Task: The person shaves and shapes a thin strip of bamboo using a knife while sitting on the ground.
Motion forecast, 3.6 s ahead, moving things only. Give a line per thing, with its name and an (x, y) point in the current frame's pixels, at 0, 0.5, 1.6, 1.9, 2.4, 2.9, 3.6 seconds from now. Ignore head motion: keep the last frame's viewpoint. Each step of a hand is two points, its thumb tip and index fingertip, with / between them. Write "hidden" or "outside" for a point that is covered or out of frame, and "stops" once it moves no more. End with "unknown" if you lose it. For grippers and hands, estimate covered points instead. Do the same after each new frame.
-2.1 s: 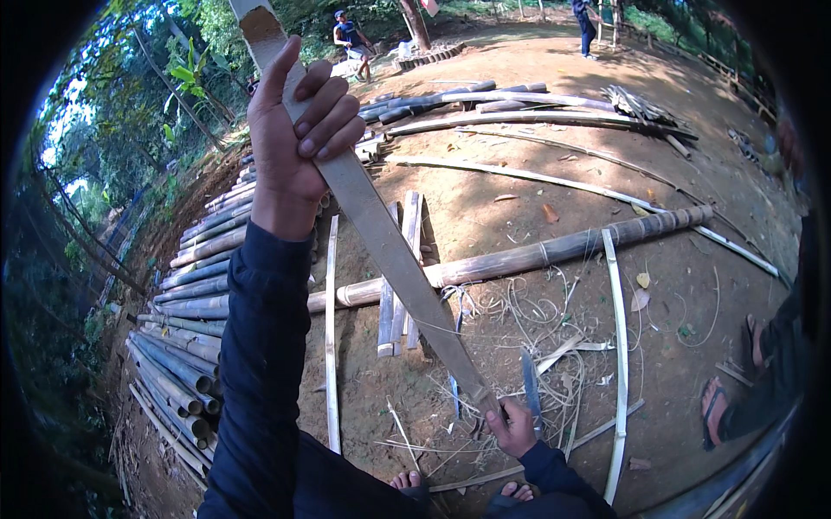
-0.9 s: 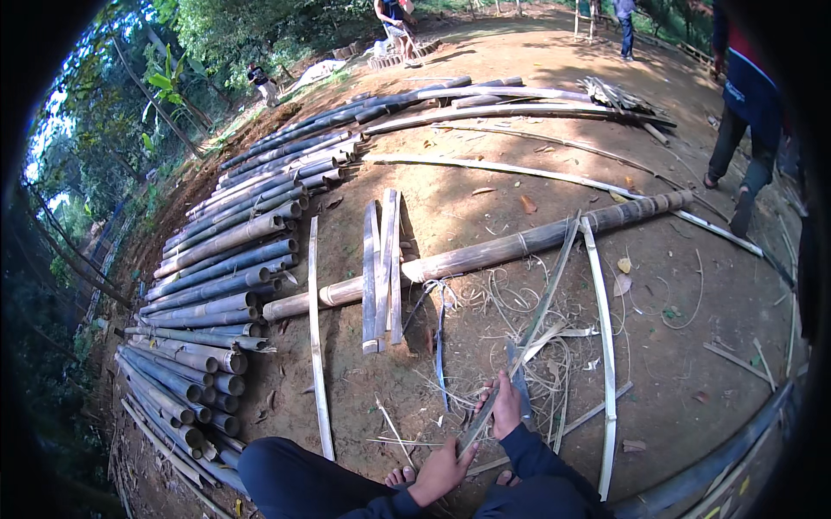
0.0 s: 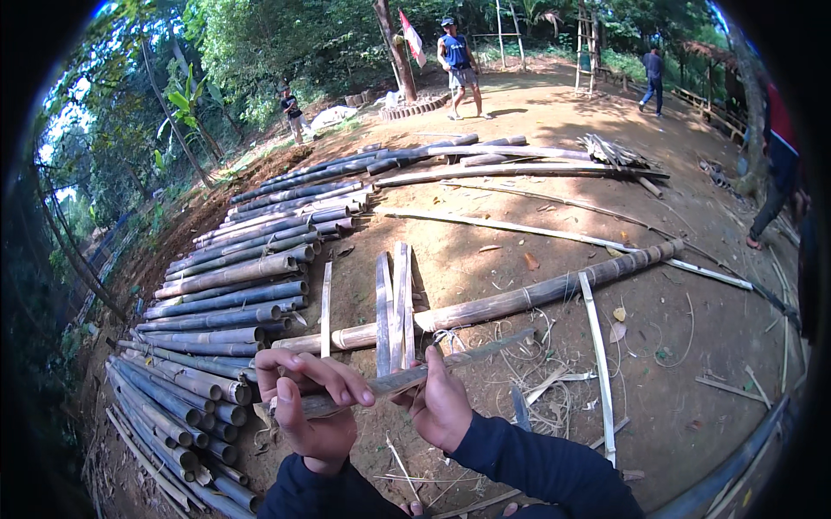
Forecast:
flat bamboo strip: (415, 376) (396, 319) (458, 278) (488, 228) (516, 270) (575, 338) (541, 337)
long knife (machete): (521, 407) (521, 407) (608, 476) (656, 453) (548, 292) (534, 336) (543, 359)
left hand: (279, 384)/(300, 345) (210, 239)/(239, 236) (308, 137)/(321, 182) (396, 22)/(425, 92) (425, 20)/(422, 143) (468, 39)/(407, 165) (436, 83)/(391, 164)
right hand: (436, 345)/(410, 363) (499, 424)/(510, 421) (597, 518)/outside (633, 508)/outside (544, 411)/(554, 407) (541, 426)/(554, 430) (551, 430)/(558, 435)

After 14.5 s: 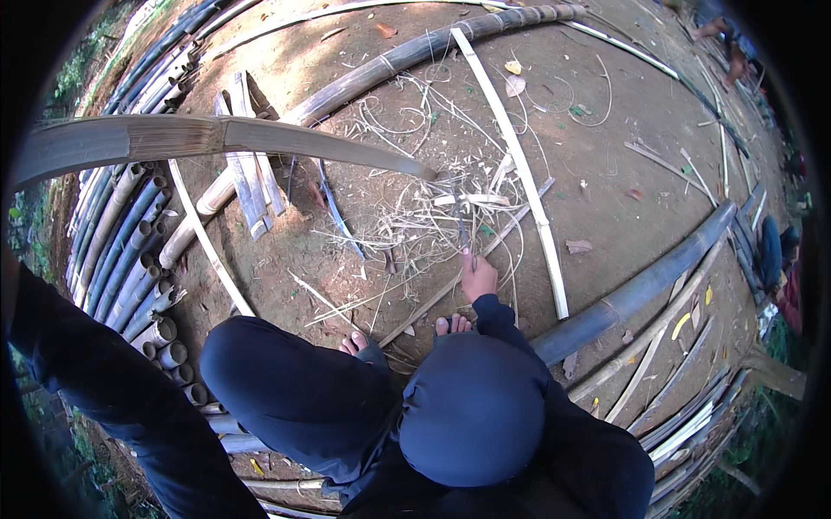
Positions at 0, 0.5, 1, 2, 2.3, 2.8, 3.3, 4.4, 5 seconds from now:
flat bamboo strip: hidden hidden (292, 112) (374, 161) (369, 170) (357, 172) (324, 182) (335, 164) (319, 185)
long knife (machete): (464, 227) (452, 226) (429, 225) (429, 225) (429, 225) (439, 225) (443, 239) (259, 282) (276, 292)
right hand: (466, 251)/(469, 266) (382, 197)/(397, 159) (341, 198)/(345, 210) (366, 238)/(386, 218) (425, 251)/(433, 245) (468, 261)/(478, 235) (479, 282)/(495, 251) (411, 260)/(425, 241) (412, 255)/(418, 237)

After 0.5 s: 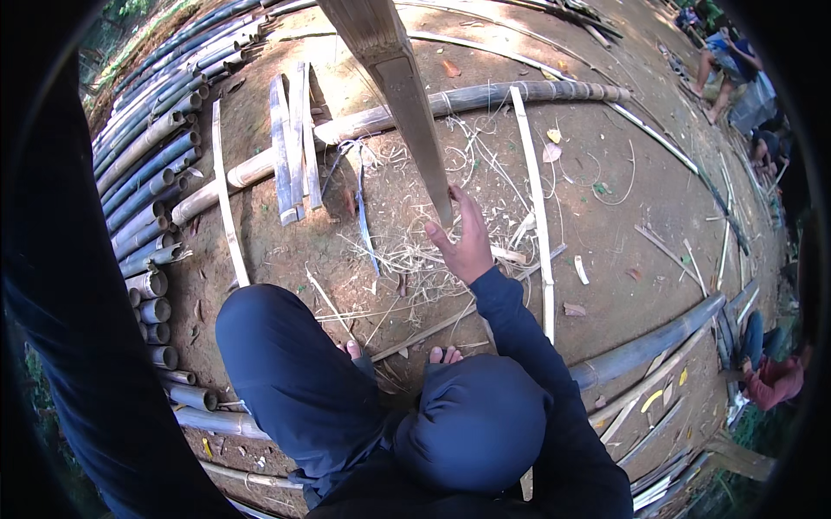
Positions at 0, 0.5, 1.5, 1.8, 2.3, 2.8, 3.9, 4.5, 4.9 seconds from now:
flat bamboo strip: hidden (387, 120) (415, 187) (409, 194) (399, 193) (376, 192) (396, 179) (376, 193) (385, 190)
long knife (machete): (471, 265) (464, 257) (464, 257) (464, 257) (465, 261) (463, 274) (319, 260) (317, 276) (332, 242)
right hand: (430, 221)/(449, 192) (393, 211)/(390, 223) (388, 256)/(409, 243) (438, 283)/(446, 279) (472, 302)/(487, 280) (477, 324)/(499, 298) (441, 284)/(458, 270) (439, 280)/(449, 266) (440, 272)/(452, 256)

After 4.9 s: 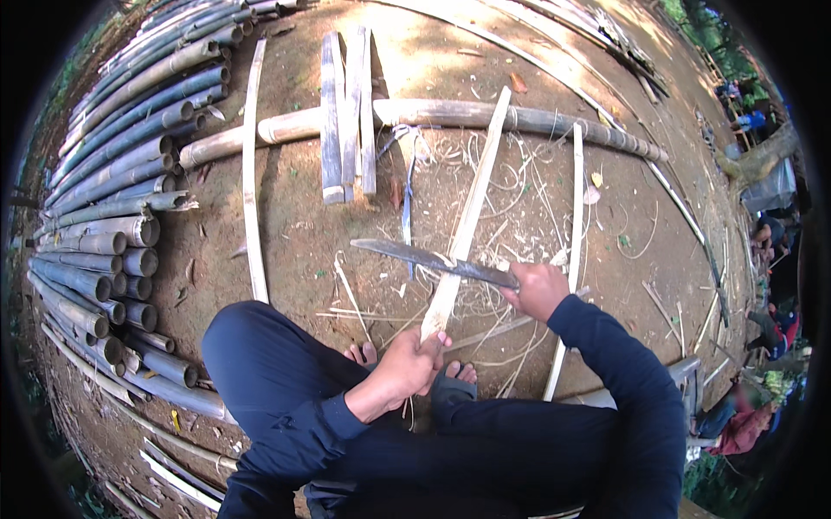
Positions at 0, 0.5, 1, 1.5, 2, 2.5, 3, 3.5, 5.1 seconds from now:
flat bamboo strip: (474, 208) (466, 198) (471, 214) (466, 228) (457, 230) (447, 247) (435, 260) (423, 259) (465, 193)
long knife (machete): (441, 263) (406, 305) (445, 252) (462, 238) (399, 312) (406, 314) (464, 201) (506, 165) hidden
left hand: (441, 333)/(444, 346) (432, 337)/(435, 349) (437, 353)/(432, 365) (425, 369)/(426, 379) (413, 380)/(413, 390) (407, 413)/(409, 421) (400, 426)/(400, 431) (390, 439)/(395, 444) (480, 361)/(470, 347)
right hand: (496, 300)/(511, 287) (480, 319)/(494, 305) (496, 293)/(507, 284) (497, 283)/(511, 277) (469, 310)/(479, 297) (468, 291)/(476, 281) (490, 249)/(495, 247) (520, 203)/(525, 205) (454, 258)/(459, 262)

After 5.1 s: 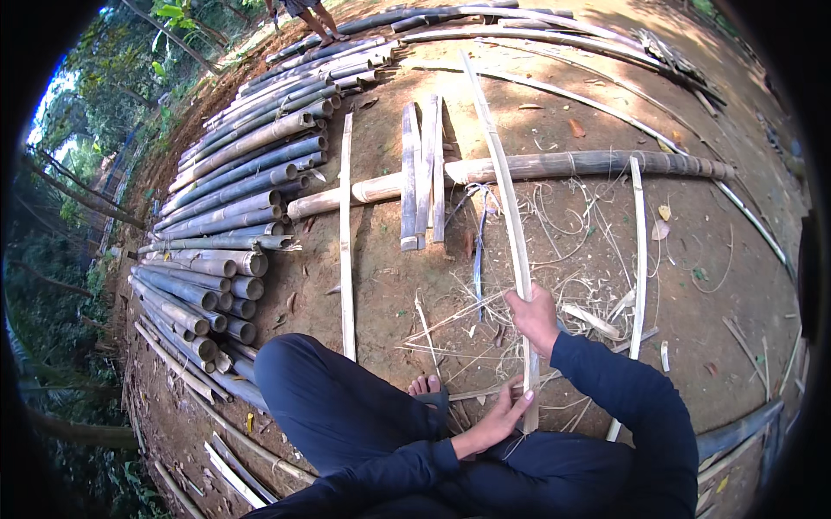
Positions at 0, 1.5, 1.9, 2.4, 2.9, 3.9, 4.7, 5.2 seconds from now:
flat bamboo strip: (514, 234) (345, 191) (367, 188) (403, 248) (424, 272) (429, 292) (439, 279) (419, 272)
long knife (machete): hidden (549, 321) (553, 326) (555, 325) (453, 274) (511, 263) (543, 259) (542, 262)
left hand: (527, 394)/(524, 382) (212, 148)/(245, 171) (217, 143)/(251, 165) (239, 211)/(283, 253) (246, 254)/(289, 299) (250, 302)/(302, 341) (250, 274)/(291, 319) (248, 252)/(280, 296)
right hand: (506, 293)/(514, 299) (571, 352)/(583, 336) (581, 367)/(589, 343) (579, 359)/(591, 357) (515, 325)/(525, 315) (542, 330)/(540, 289) (569, 306)/(564, 272) (568, 305)/(563, 277)

